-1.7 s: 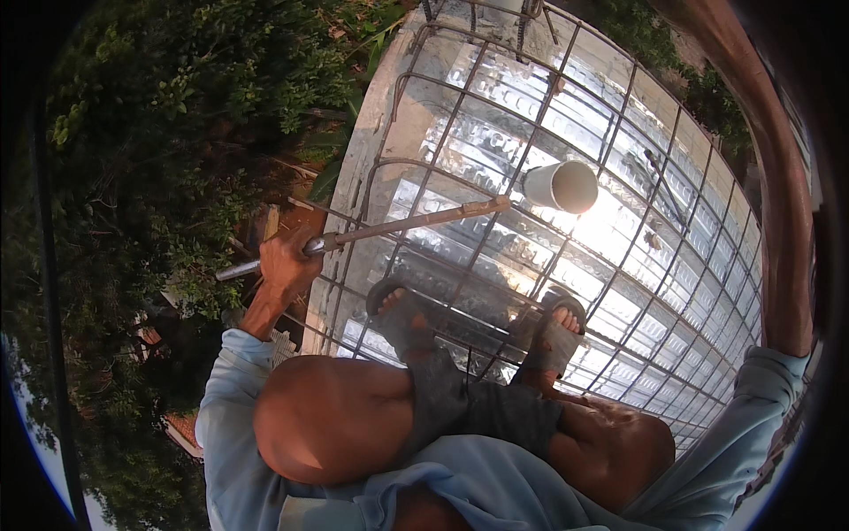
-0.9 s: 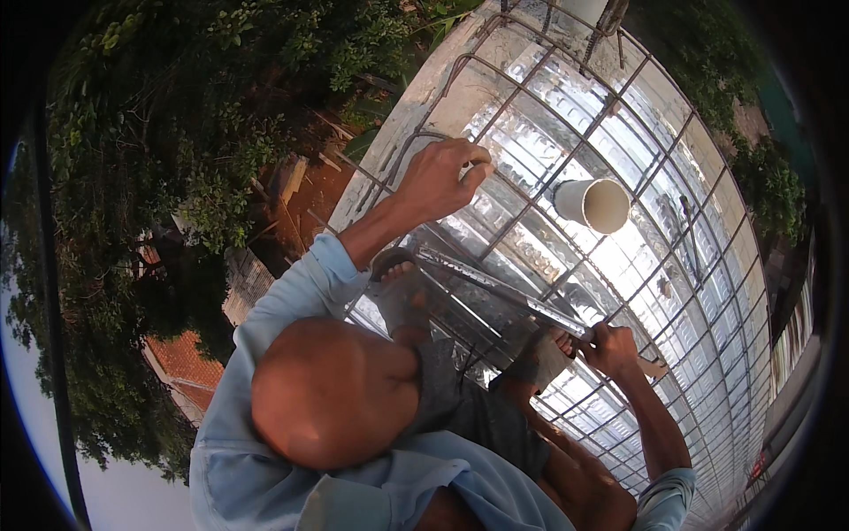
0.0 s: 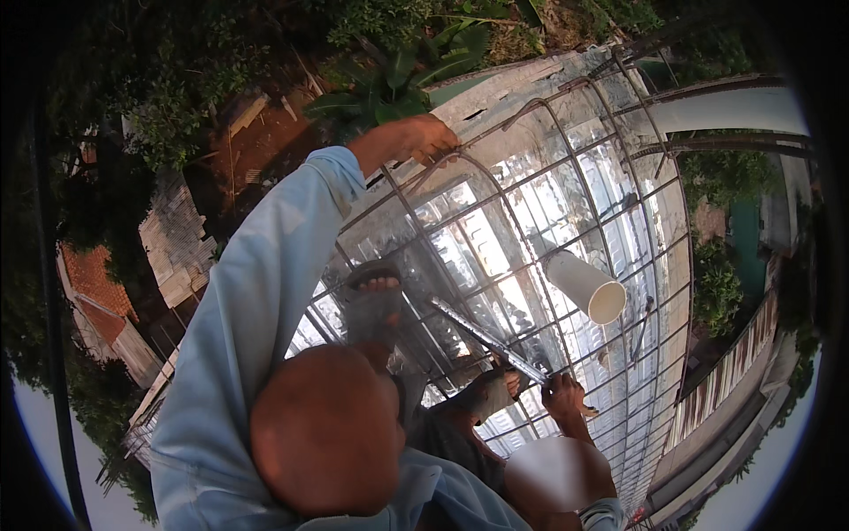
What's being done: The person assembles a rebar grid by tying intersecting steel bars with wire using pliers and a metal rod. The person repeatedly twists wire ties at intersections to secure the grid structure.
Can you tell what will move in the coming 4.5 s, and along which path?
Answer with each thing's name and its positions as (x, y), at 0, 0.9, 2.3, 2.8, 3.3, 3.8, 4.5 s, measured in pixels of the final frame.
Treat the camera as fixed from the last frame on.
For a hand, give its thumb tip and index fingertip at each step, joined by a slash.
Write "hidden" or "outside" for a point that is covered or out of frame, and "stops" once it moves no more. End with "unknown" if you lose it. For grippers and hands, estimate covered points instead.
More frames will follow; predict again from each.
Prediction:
long metal rebar-bending rod: (512, 357) (511, 359) (488, 342) stops
thin piece of tie wire: hidden hidden hidden (518, 290) (503, 287) (501, 285) (503, 260)
left hand: (463, 139)/(459, 153) (428, 176)/(423, 172) (507, 144)/(505, 137) (508, 296)/(506, 299) (493, 288)/(490, 297) (491, 281)/(492, 289) (498, 272)/(499, 270)
right hand: (547, 384)/(553, 383) (549, 381)/(552, 380) (542, 363)/(549, 354) (530, 280)/(519, 280) (524, 272)/(514, 274) (522, 268)/(521, 256) (518, 260)/(517, 243)

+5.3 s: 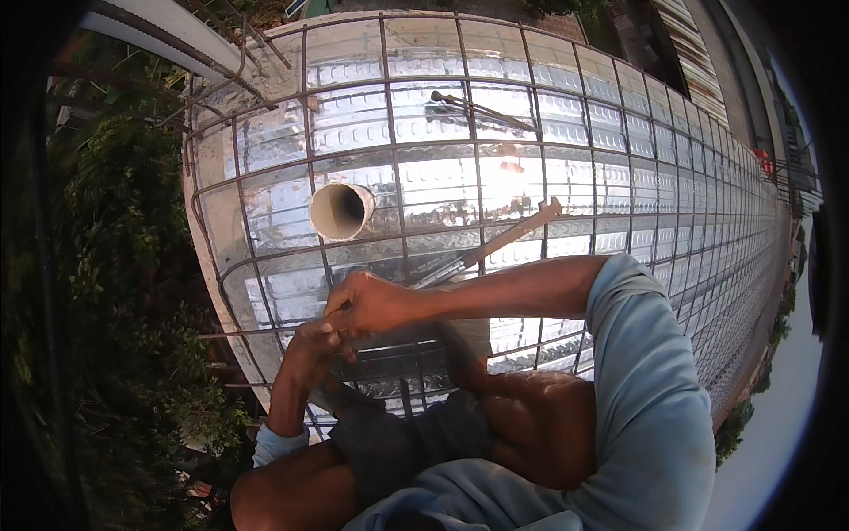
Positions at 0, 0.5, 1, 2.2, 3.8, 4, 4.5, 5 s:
thin piece of tie wire: (329, 323) (375, 287) (293, 282) hidden (238, 288) stops
left hand: (339, 337)/(341, 332) (381, 306)/(381, 296) (267, 289)/(276, 275) (301, 313)/(305, 306) (241, 297)/(240, 289) (243, 294)/(246, 297) (238, 281)/(241, 279) (230, 302)/(235, 296)
right hand: (330, 326)/(334, 327) (388, 293)/(388, 283) (311, 290)/(310, 294) (325, 296)/(334, 290) (271, 271)/(279, 266) (255, 269)/(261, 265) (250, 271)/(255, 268) (260, 284)/(259, 279)

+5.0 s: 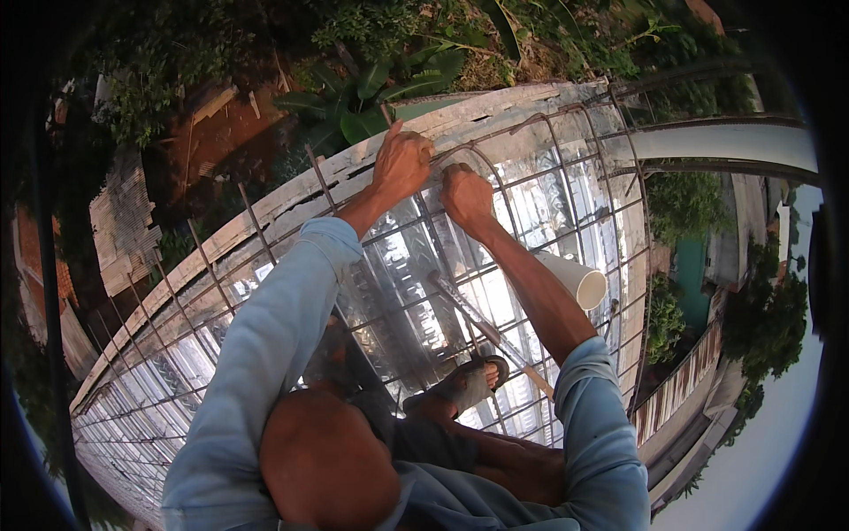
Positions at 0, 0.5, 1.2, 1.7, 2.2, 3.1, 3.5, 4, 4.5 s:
left hand: (427, 150)/(427, 152) (433, 159)/(438, 157) (438, 168)/(442, 157) (437, 171)/(441, 157) (437, 165)/(431, 126) (441, 166)/(443, 136) (437, 166)/(437, 139) (429, 159)/(428, 137) (424, 156)/(416, 132)
right hand: (449, 183)/(449, 180) (461, 172)/(452, 162) (463, 162)/(452, 154) (463, 165)/(453, 157) (441, 158)/(452, 149) (453, 157)/(452, 157) (456, 168)/(449, 155) (621, 134)/(637, 114) (597, 320)/(607, 313)

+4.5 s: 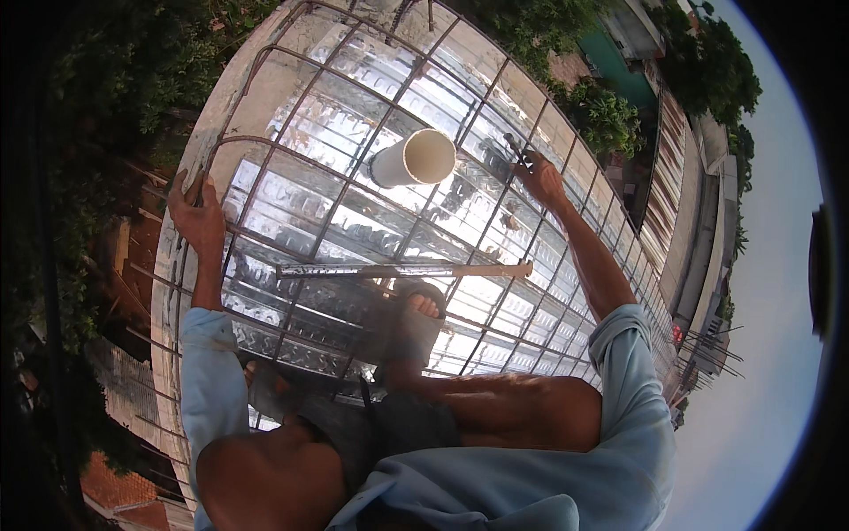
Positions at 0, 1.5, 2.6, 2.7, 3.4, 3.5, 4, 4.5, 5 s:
long-handled steel pliers: (521, 159) (453, 193) (389, 166) (394, 166) (387, 143) (410, 143) (402, 154) (410, 131) (419, 134)
left hand: (209, 179)/(188, 169) (355, 255)/(381, 221) (344, 242)/(356, 221) (341, 241)/(347, 221) (381, 279)/(383, 266) (361, 276)/(369, 265) (349, 237)/(365, 215) (315, 232)/(322, 224) (250, 195)/(253, 189)
right hand: (516, 166)/(523, 152) (469, 145)/(468, 146) (435, 129)/(420, 130) (432, 129)/(423, 127) (419, 105)/(420, 99) (446, 96)/(441, 95) (449, 96)/(436, 97) (451, 87)/(444, 85) (446, 89)/(447, 94)

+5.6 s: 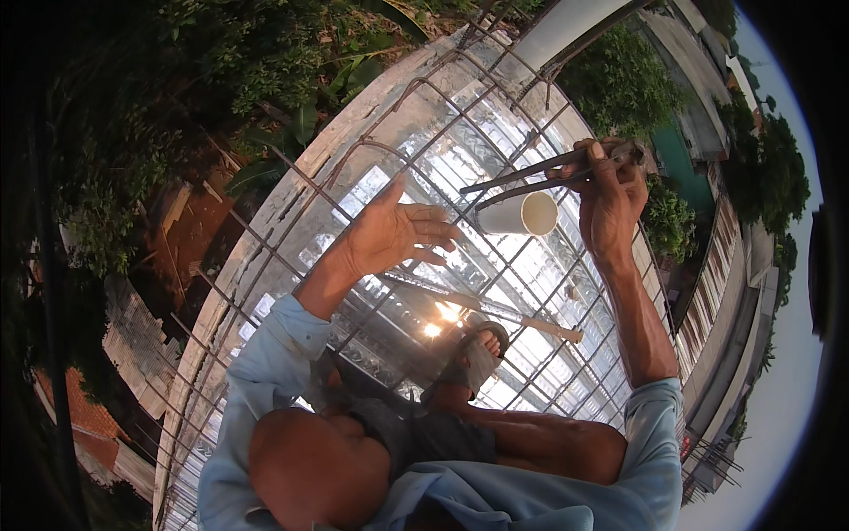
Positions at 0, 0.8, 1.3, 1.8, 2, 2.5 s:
long-handled steel pliers: (557, 170) (543, 173) (525, 173) (534, 177) (529, 177) (553, 157)
left hand: (405, 178)/(456, 220) (482, 194)/(508, 236) (495, 214)/(513, 222) (447, 220)/(461, 191) (461, 215)/(467, 198) (431, 208)/(436, 205)
right hand: (600, 149)/(596, 146) (577, 157)/(570, 144) (576, 150)/(561, 143) (580, 144)/(569, 143) (577, 144)/(566, 143) (598, 134)/(589, 135)

